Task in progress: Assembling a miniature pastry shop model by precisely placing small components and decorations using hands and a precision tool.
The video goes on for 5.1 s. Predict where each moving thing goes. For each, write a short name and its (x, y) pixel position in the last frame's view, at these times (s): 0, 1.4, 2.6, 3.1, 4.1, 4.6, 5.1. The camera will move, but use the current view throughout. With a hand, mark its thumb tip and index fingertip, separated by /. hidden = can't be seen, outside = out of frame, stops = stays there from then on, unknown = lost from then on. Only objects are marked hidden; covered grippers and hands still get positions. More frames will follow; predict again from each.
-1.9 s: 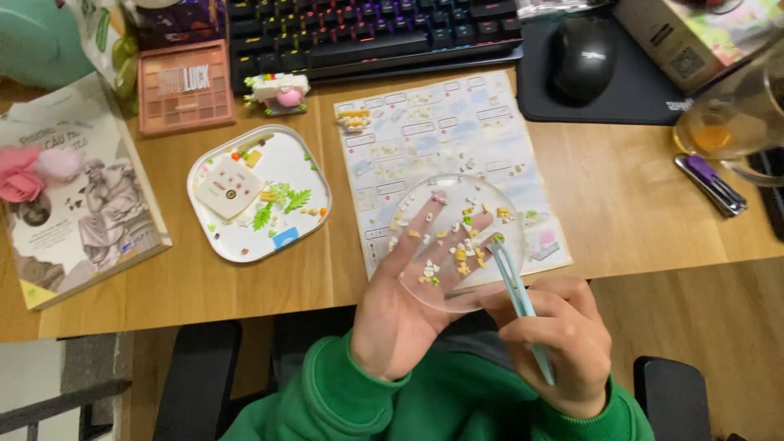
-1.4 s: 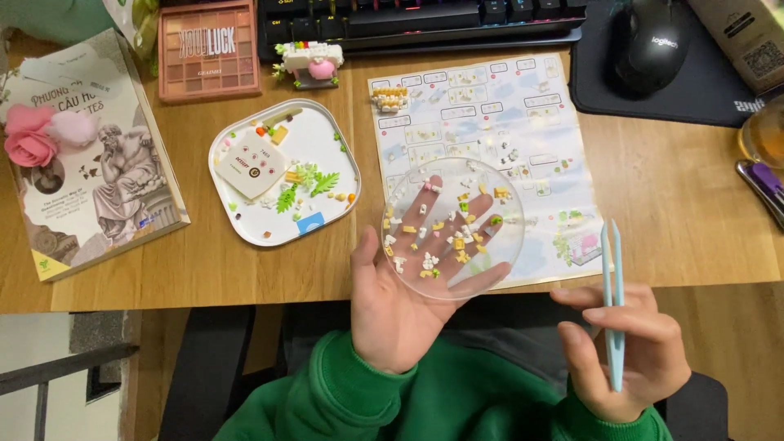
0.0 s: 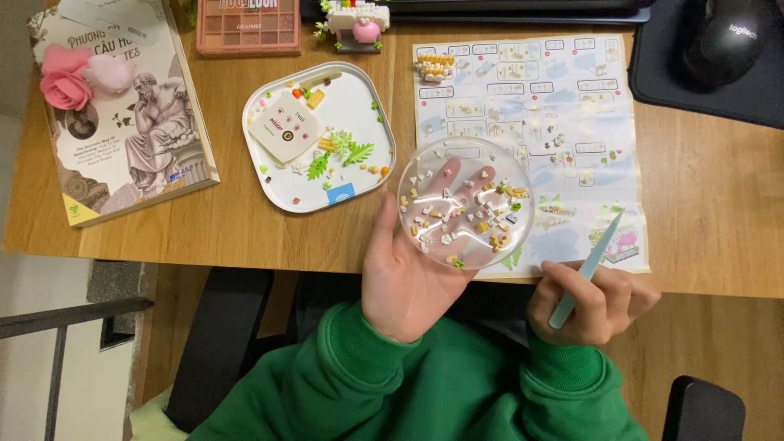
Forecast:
clear round plastic dish: (466, 203) (472, 205) (474, 203) (475, 202) (557, 229) (683, 223) (730, 216)
light blue tweezers: (586, 272) (531, 317) (527, 303) (530, 304) (700, 204) outside (783, 269)
left hand: (390, 193)/(458, 163) (399, 196)/(466, 164) (400, 197)/(464, 168) (401, 196)/(464, 168) (483, 205)/(551, 192) (616, 208)/(674, 205) (635, 252)/(655, 230)
right hand: (566, 268)/(552, 267) (507, 315)/(516, 307) (513, 306)/(512, 299) (516, 307)/(515, 297) (624, 286)/(688, 209) (652, 283)/(782, 214) (690, 238)/(773, 204)

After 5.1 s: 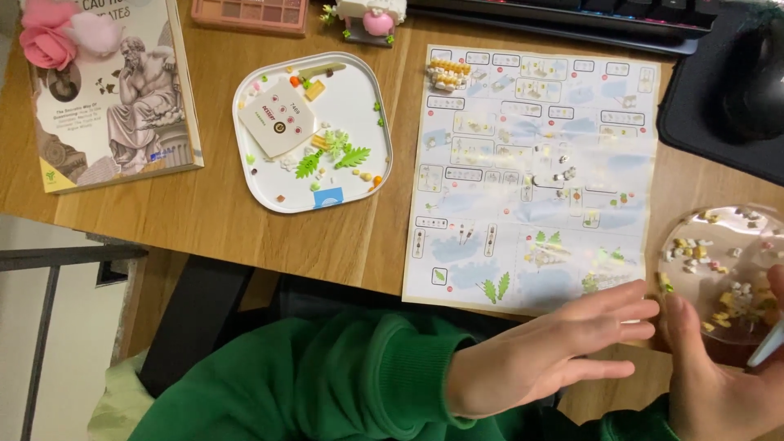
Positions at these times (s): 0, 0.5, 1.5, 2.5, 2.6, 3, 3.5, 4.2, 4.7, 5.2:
clear round plastic dish: (728, 274) (731, 249) (723, 241) stops
light blue tweezers: (769, 343) (766, 260) (742, 336) (762, 307) (764, 304) (773, 291) (766, 323) outside outside outside
left hand: (609, 322)/(643, 284) (397, 239)/(383, 206) (439, 201)/(421, 125) (437, 194)/(442, 118) (439, 195)/(441, 119) (439, 197)/(438, 119) (438, 197)/(427, 111) (445, 203)/(447, 118) (537, 230)/(554, 177) (517, 203)/(523, 179)
right hand: (681, 291)/(775, 274) (677, 264)/(760, 234) (738, 279)/(731, 257) unknown

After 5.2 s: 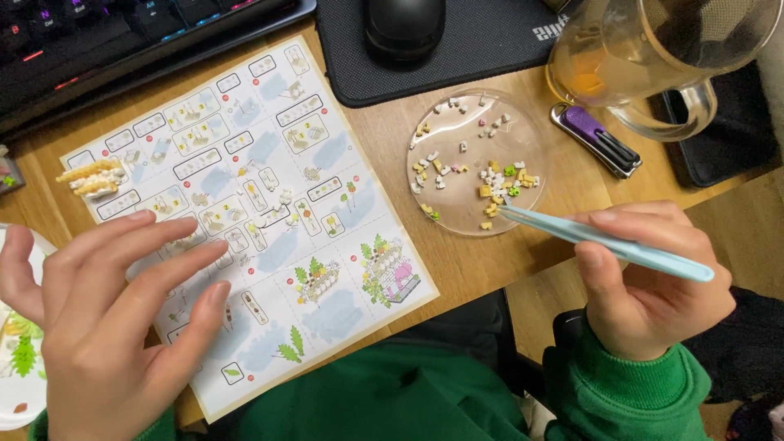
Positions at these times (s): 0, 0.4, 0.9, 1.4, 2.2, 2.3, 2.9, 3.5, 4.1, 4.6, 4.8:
light blue tweezers: (606, 241) (610, 220) (620, 216) (618, 204) (372, 360) (422, 338) (495, 197) (496, 195) (484, 191) (447, 228) (311, 275)
tiny yellow brick: hidden hidden hidden (524, 180) (286, 311) (273, 300) (230, 267) (231, 271) (229, 263) stops
tiny yellow brick: hidden hidden hidden hidden hidden hidden hidden hidden hidden (367, 188) (353, 204)
left hand: (224, 281)/(214, 254) (224, 281)/(216, 260) (222, 282)/(216, 262) (221, 282)/(218, 265) (259, 320)/(275, 311) (240, 295)/(241, 289) (230, 269)/(219, 271) (234, 272)/(222, 272) (228, 277)/(217, 269) (207, 268)/(197, 258) (218, 274)/(194, 246)
right hand: (587, 237)/(607, 220) (597, 216)/(616, 202) (607, 212)/(628, 195) (605, 196)/(619, 185) (363, 377)/(361, 348) (417, 344)/(414, 317) (485, 192)/(495, 180) (486, 190)/(498, 180) (471, 181)/(482, 176) (430, 220)/(444, 209) (308, 274)/(316, 256)

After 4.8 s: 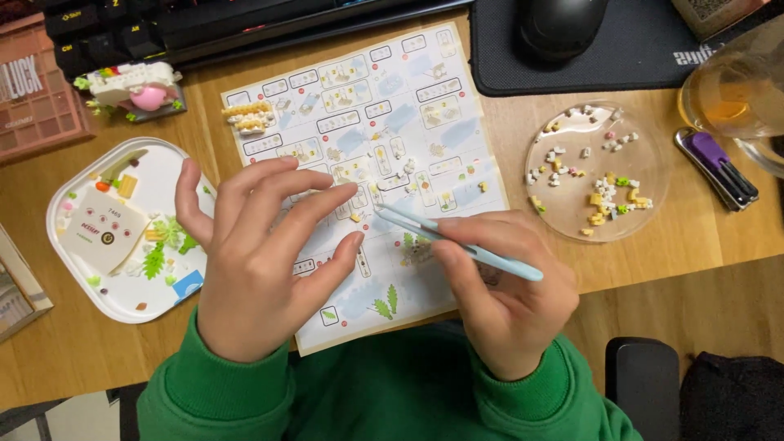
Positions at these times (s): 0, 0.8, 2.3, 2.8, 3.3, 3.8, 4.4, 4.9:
light blue tweezers: (457, 241) (674, 174) (640, 161) (641, 162) (507, 230) (647, 167) (625, 159) (523, 218)
tiny yellow brick: hidden hidden (551, 124) (551, 124) hidden hidden (542, 121) (428, 174)
left hand: (360, 225)/(350, 196) (358, 229)/(358, 216) (360, 229)/(358, 219) (360, 230)/(357, 220) (359, 232)/(354, 219) (359, 232)/(354, 220) (358, 231)/(356, 220) (346, 225)/(343, 210)
right hand: (455, 240)/(465, 225) (672, 162)/(682, 156) (637, 155)/(637, 147) (637, 155)/(639, 149) (496, 230)/(498, 213) (640, 160)/(640, 153) (618, 155)/(622, 145) (518, 213)/(524, 197)

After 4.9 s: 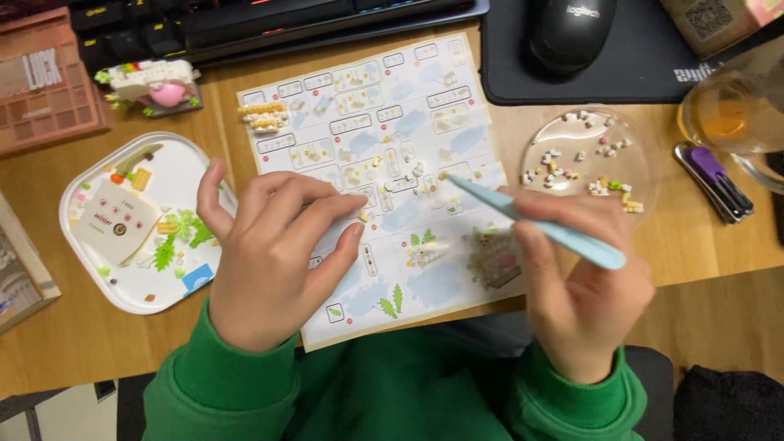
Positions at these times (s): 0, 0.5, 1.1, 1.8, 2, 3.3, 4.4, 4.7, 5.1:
light blue tweezers: (534, 220) (549, 216) (538, 211) (540, 224) (532, 225) (507, 298) (403, 333) (243, 311) (241, 307)
olive brick separator stick: (137, 158) (137, 158) (137, 158) (137, 158) (137, 158) hidden (152, 185) (119, 207) (118, 204)
left hand: (360, 223)/(357, 208) (347, 228)/(341, 241) (339, 221)/(330, 245) (349, 243)/(365, 240) (358, 247)/(374, 223) unknown
right hand: (529, 216)/(536, 200) (547, 212)/(555, 202) (555, 214)/(559, 203) (538, 221)/(550, 211) (525, 223)/(533, 211) (497, 298)/(498, 289) (388, 336)/(392, 312) (227, 318)/(233, 294) (231, 311)/(222, 303)

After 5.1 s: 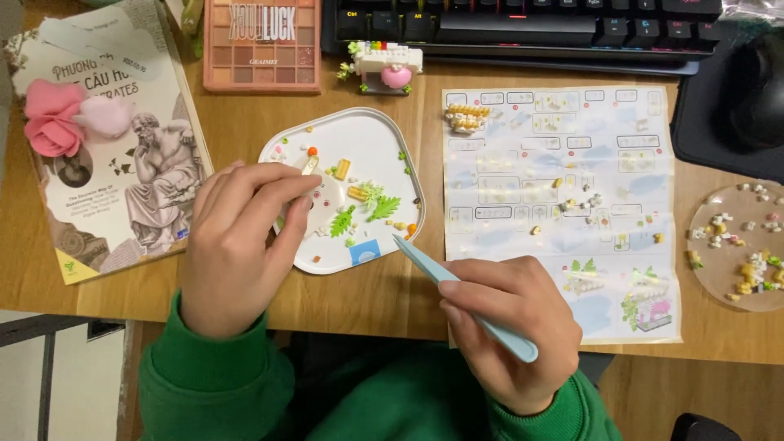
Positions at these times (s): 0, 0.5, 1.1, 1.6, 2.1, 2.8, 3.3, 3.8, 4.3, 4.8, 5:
light blue tweezers: (466, 298) (462, 299) outside outside (759, 319) outside outside outside (729, 290) (711, 394) (726, 393)
left hand: (303, 193)/(312, 179) (310, 221)/(324, 192) (324, 214)/(327, 194) (441, 259)/(448, 252) (472, 273)/(479, 265) (487, 276)/(496, 272) (488, 269)/(494, 267) (486, 267)/(492, 266) (480, 284)/(483, 279) unknown
right hand: (450, 298)/(449, 290) (448, 306)/(447, 296) outside (765, 290)/(763, 276) (746, 299)/(737, 283) outside outside outside (691, 276)/(697, 251) (665, 361)/(663, 351) (696, 353)/(681, 331)

